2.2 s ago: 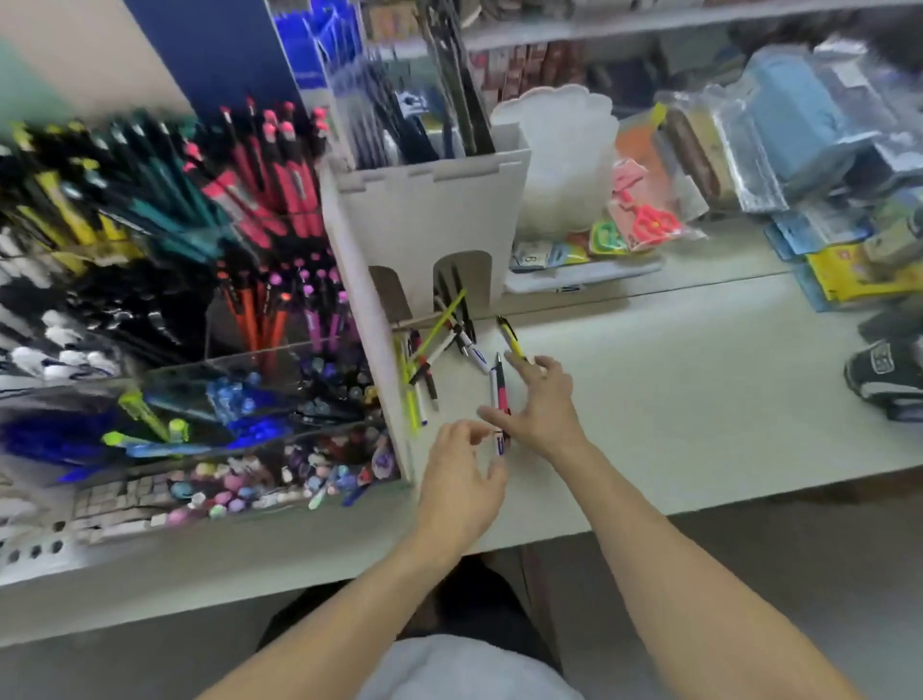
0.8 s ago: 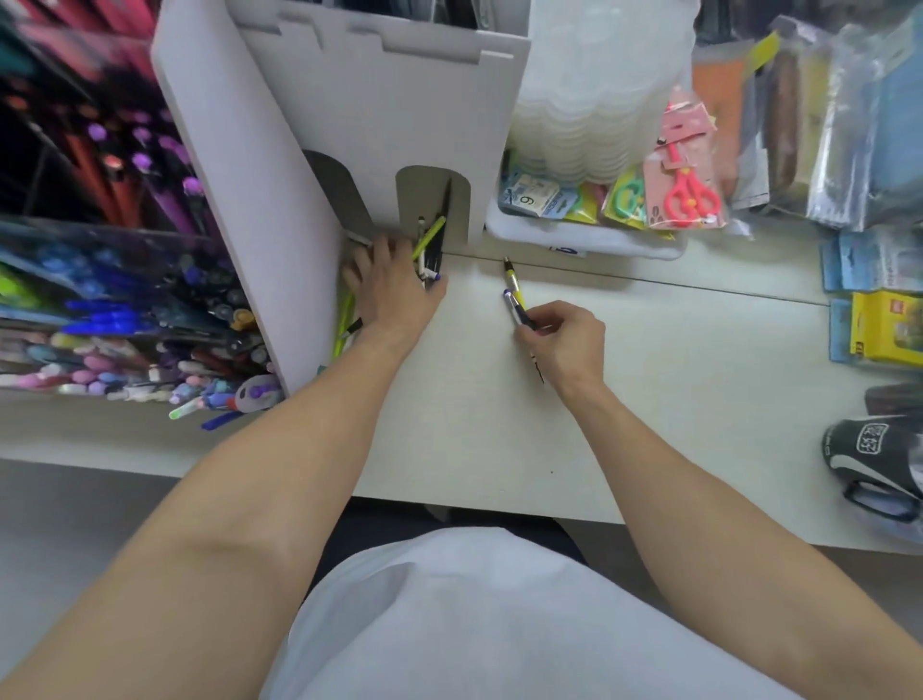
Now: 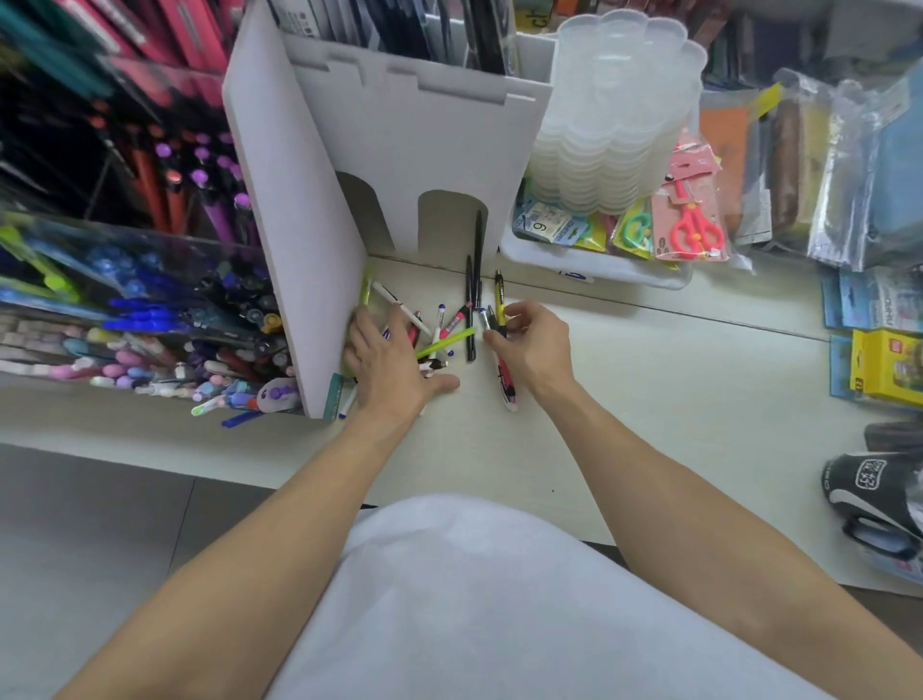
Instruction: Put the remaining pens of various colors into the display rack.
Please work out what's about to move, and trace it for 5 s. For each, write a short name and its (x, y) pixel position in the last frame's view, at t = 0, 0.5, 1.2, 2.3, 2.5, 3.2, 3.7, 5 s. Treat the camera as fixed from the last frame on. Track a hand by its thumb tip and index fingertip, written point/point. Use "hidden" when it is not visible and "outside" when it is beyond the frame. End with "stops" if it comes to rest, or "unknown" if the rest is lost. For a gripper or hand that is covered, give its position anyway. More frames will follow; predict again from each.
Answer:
bunch of assorted pens: (430, 343) (416, 346) (430, 354) (452, 359) (460, 354) (459, 359) (460, 367) (437, 396)
slim black pens: hidden hidden hidden (607, 275) (610, 270) (530, 354) hidden hidden
yellow and black pen: (500, 303) (491, 322) (477, 348) (477, 348) (477, 348) (477, 348) (479, 339) hidden
pink and black pens: (505, 375) (496, 385) (477, 418) (477, 418) (477, 418) (477, 418) (483, 417) (463, 447)
left hand: (459, 381)/(393, 309) (432, 363)/(390, 342) (453, 355)/(396, 337) (471, 366)/(418, 345) (479, 368)/(428, 347) (489, 375)/(432, 361) (480, 364)/(432, 371) (468, 373)/(468, 387)
right hand: (489, 332)/(505, 318) (463, 310)/(454, 289) (561, 308)/(574, 283) (617, 321)/(639, 288) (632, 313)/(655, 279) (562, 390)/(559, 389) (491, 374)/(500, 386) (464, 390)/(464, 388)

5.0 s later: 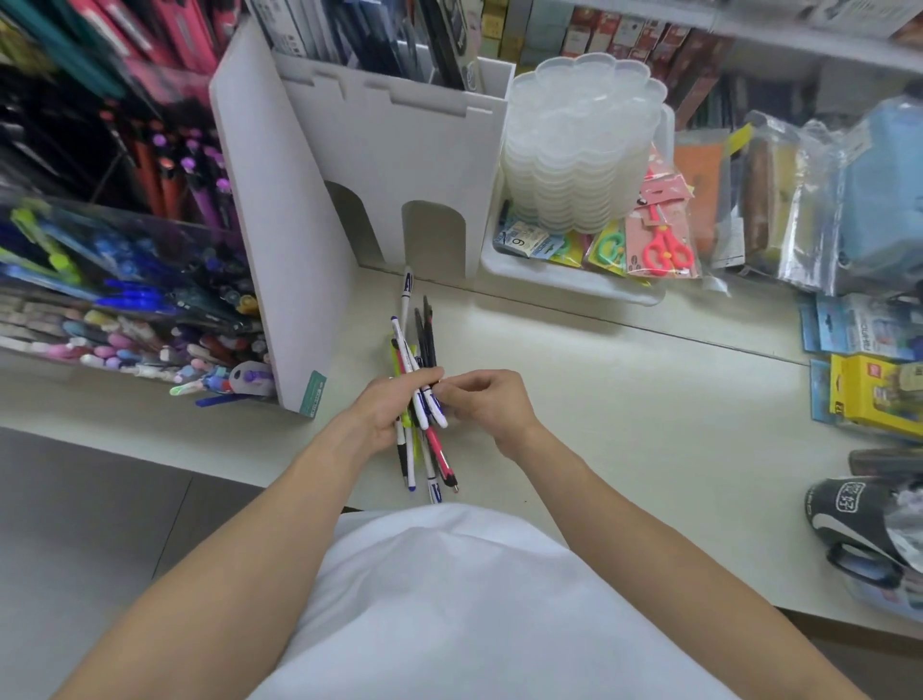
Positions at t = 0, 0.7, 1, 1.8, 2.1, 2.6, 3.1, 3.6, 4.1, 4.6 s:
bunch of assorted pens: (420, 404) (535, 349) (524, 411) (525, 447) (515, 443) (458, 438) (353, 406) (398, 395) (425, 421) (440, 496)
white pen with blue clip: (405, 300) (405, 300) (405, 300) (405, 300) (405, 300) (405, 300) (396, 317) (415, 402) (585, 368) (462, 483)
left hand: (446, 377)/(446, 392) (552, 373)/(560, 352) (549, 445)/(537, 429) (548, 488)/(545, 474) (534, 483)/(542, 472) (486, 454)/(477, 450) (386, 411)/(384, 397) (421, 380)/(430, 390) (437, 393)/(450, 406) (444, 455)/(473, 472)
right hand: (439, 392)/(440, 390) (519, 333)/(586, 265) (519, 369)/(554, 323) (526, 399)/(551, 367) (520, 397)/(544, 351) (478, 366)/(477, 352) (397, 335)/(413, 343) (421, 427)/(420, 413) (591, 364)/(583, 364) (448, 444)/(442, 423)

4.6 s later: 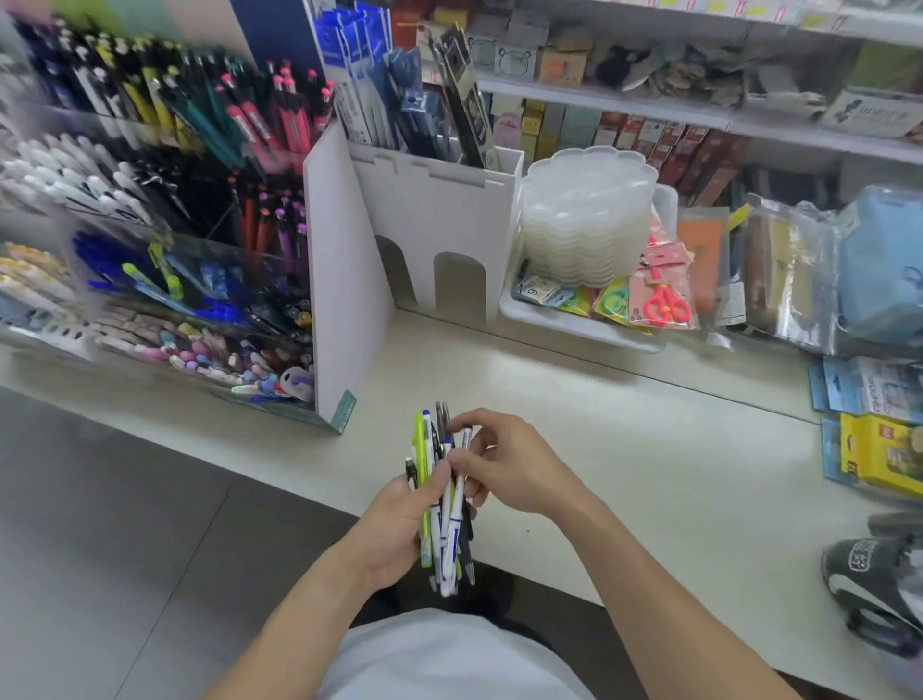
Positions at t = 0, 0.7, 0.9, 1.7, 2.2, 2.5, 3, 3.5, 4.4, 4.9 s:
bunch of assorted pens: (443, 498) (333, 481) (318, 467) (402, 442) (439, 445) (433, 443) (385, 476) (322, 504) outside outside
small bunch of white pens: hidden (359, 475) (339, 462) (492, 390) (488, 409) (468, 430) (423, 488) (376, 515) (32, 252) (83, 153)
pink and black pens: hidden hidden hidden hidden (451, 488) (441, 482) (368, 511) (292, 543) outside outside
left hand: (449, 458)/(475, 482) (354, 445)/(380, 463) (335, 420)/(367, 445) (435, 416)/(437, 414) (466, 402)/(471, 410) (465, 406)/(477, 410) (437, 474)/(434, 467) (370, 508)/(375, 508) outside/(61, 288) outside/(15, 247)
right hand: (453, 450)/(450, 433) (345, 411)/(338, 389) (333, 392)/(330, 379) (533, 362)/(532, 363) (520, 424)/(521, 418) (480, 462)/(487, 460) (417, 413)/(418, 410) (380, 449)/(384, 468) outside/(11, 210) (52, 125)/(83, 120)

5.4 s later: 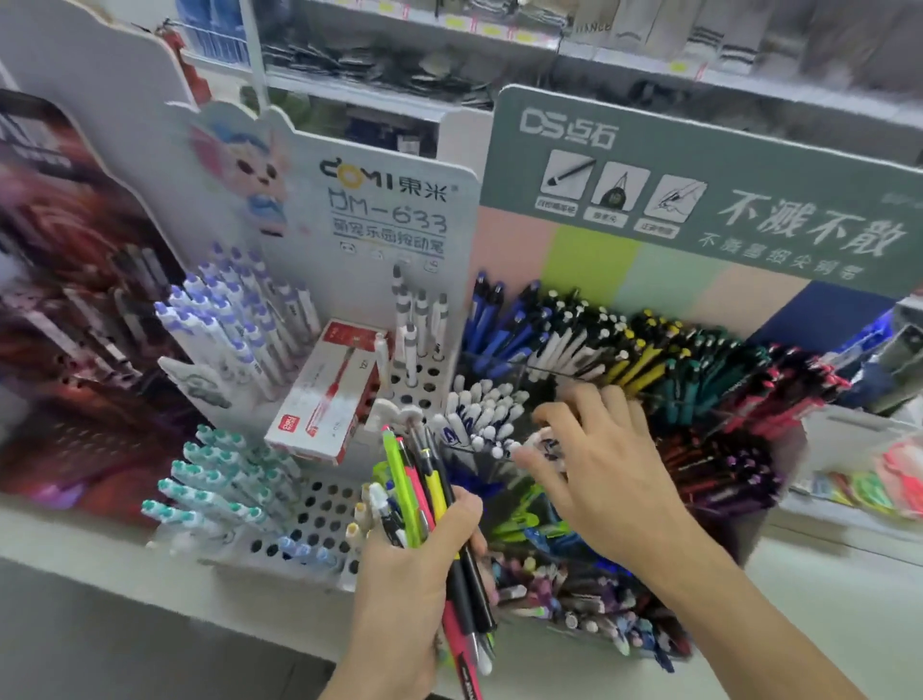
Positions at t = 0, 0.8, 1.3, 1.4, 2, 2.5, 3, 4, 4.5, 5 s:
bunch of assorted pens: (436, 534) (430, 548) (480, 544) (494, 550) (580, 637) (599, 626) (591, 607) (531, 521) (579, 570) (533, 524)
slim black pens: hidden hidden hidden hidden (627, 624) (655, 613) (670, 597) (597, 544) (628, 642) (775, 505)
yellow and black pen: (437, 498) (450, 520) (495, 508) (507, 510) (597, 620) (622, 618) (617, 598) (542, 490) (609, 561) (554, 502)
pink and black pens: (450, 613) (420, 639) (477, 644) (487, 642) (572, 634) (597, 618) (592, 604) (542, 539) (592, 559) (537, 555)
left hand: (480, 500)/(474, 497) (490, 540)/(488, 527) (536, 529)/(530, 513) (554, 535)/(548, 528) (646, 646)/(658, 648) (671, 638)/(676, 628) (673, 627)/(669, 619) (593, 504)/(574, 488) (679, 627)/(657, 591) (613, 521)/(584, 512)
right hand: (521, 441)/(545, 420) (518, 422)/(540, 388) (539, 427)/(541, 411) (580, 452)/(570, 446) (631, 558)/(643, 512) (686, 563)/(687, 507) (706, 539)/(687, 539) (609, 597)/(634, 595) (635, 563)/(625, 551) (835, 478)/(845, 468)

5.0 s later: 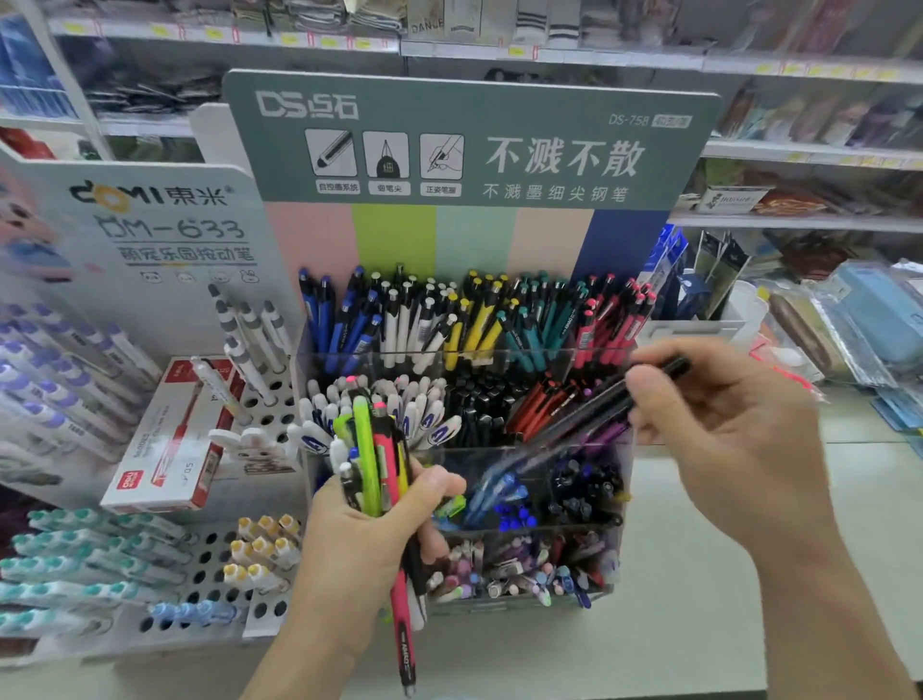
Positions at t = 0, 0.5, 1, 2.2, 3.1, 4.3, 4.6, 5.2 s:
bunch of assorted pens: (384, 505) (414, 529) (410, 527) (405, 547) (429, 599) (410, 608) (392, 605) (395, 584)
slim black pens: (591, 416) (518, 413) (514, 403) (477, 404) stops
yellow and black pen: (402, 476) (430, 497) (428, 493) (424, 509) (492, 573) (573, 350) (484, 332) (478, 325)
pink and black pens: (392, 534) (421, 551) (418, 549) (414, 569) (433, 594) (419, 599) (399, 590) (403, 563)
left hand: (451, 477)/(444, 478) (462, 500)/(457, 502) (456, 492)/(454, 502) (453, 507)/(453, 511) (481, 564)/(482, 565) (437, 535)/(455, 551) (409, 526)/(430, 544) (406, 500)/(430, 519)
right hand: (631, 376)/(632, 364) (529, 412)/(525, 397) (519, 383)/(513, 373) (479, 429)/(488, 382) (503, 508)/(496, 483) (628, 337)/(683, 331) (493, 298)/(516, 284) (478, 291)/(493, 282)

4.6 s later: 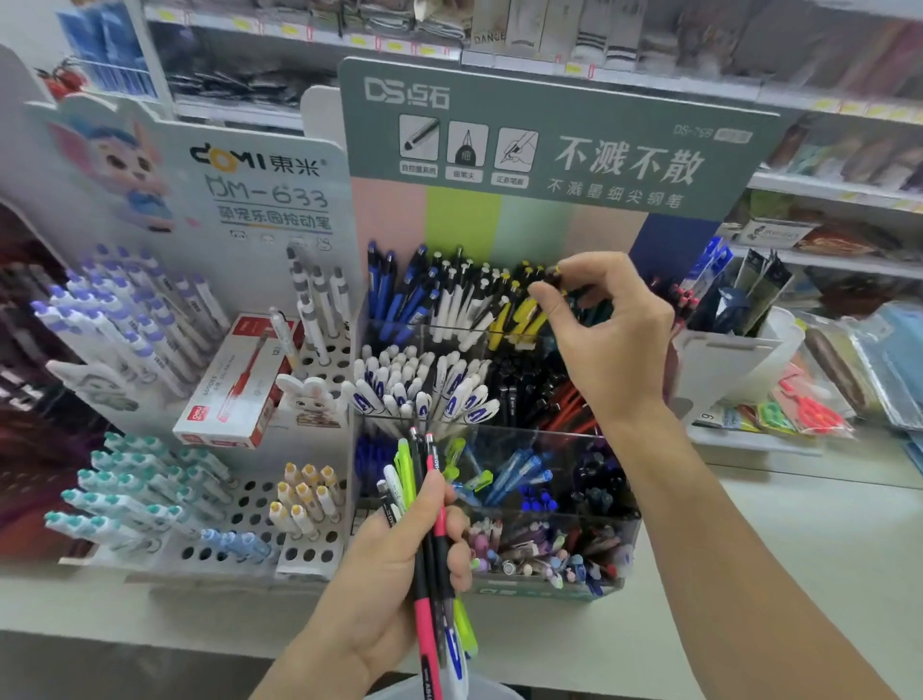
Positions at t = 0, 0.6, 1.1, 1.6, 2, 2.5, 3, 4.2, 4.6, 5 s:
bunch of assorted pens: (427, 546) (431, 527) (447, 530) (455, 546) (445, 536) (416, 496) (428, 480) (452, 489) (477, 477) (523, 506)
pink and black pens: (434, 534) (440, 510) (477, 490) (523, 486) (572, 467) (488, 477) (473, 477) (533, 468) (572, 450) (715, 305)
left hand: (449, 477)/(464, 499) (448, 454)/(466, 477) (489, 472)/(506, 517) (512, 491)/(527, 519) (461, 458)/(483, 491) (371, 399)/(400, 447) (435, 395)/(437, 426) (464, 408)/(469, 444) (499, 410)/(505, 443) (545, 416)/(544, 447)
right hand: (544, 283)/(566, 272) (527, 279)/(541, 272) (477, 427)/(470, 412) (541, 426)/(538, 424) (615, 427)/(601, 419) (536, 507)/(559, 507) (510, 523)/(527, 515) (584, 449)/(559, 459) (614, 426)/(596, 441) (737, 278)/(737, 285)

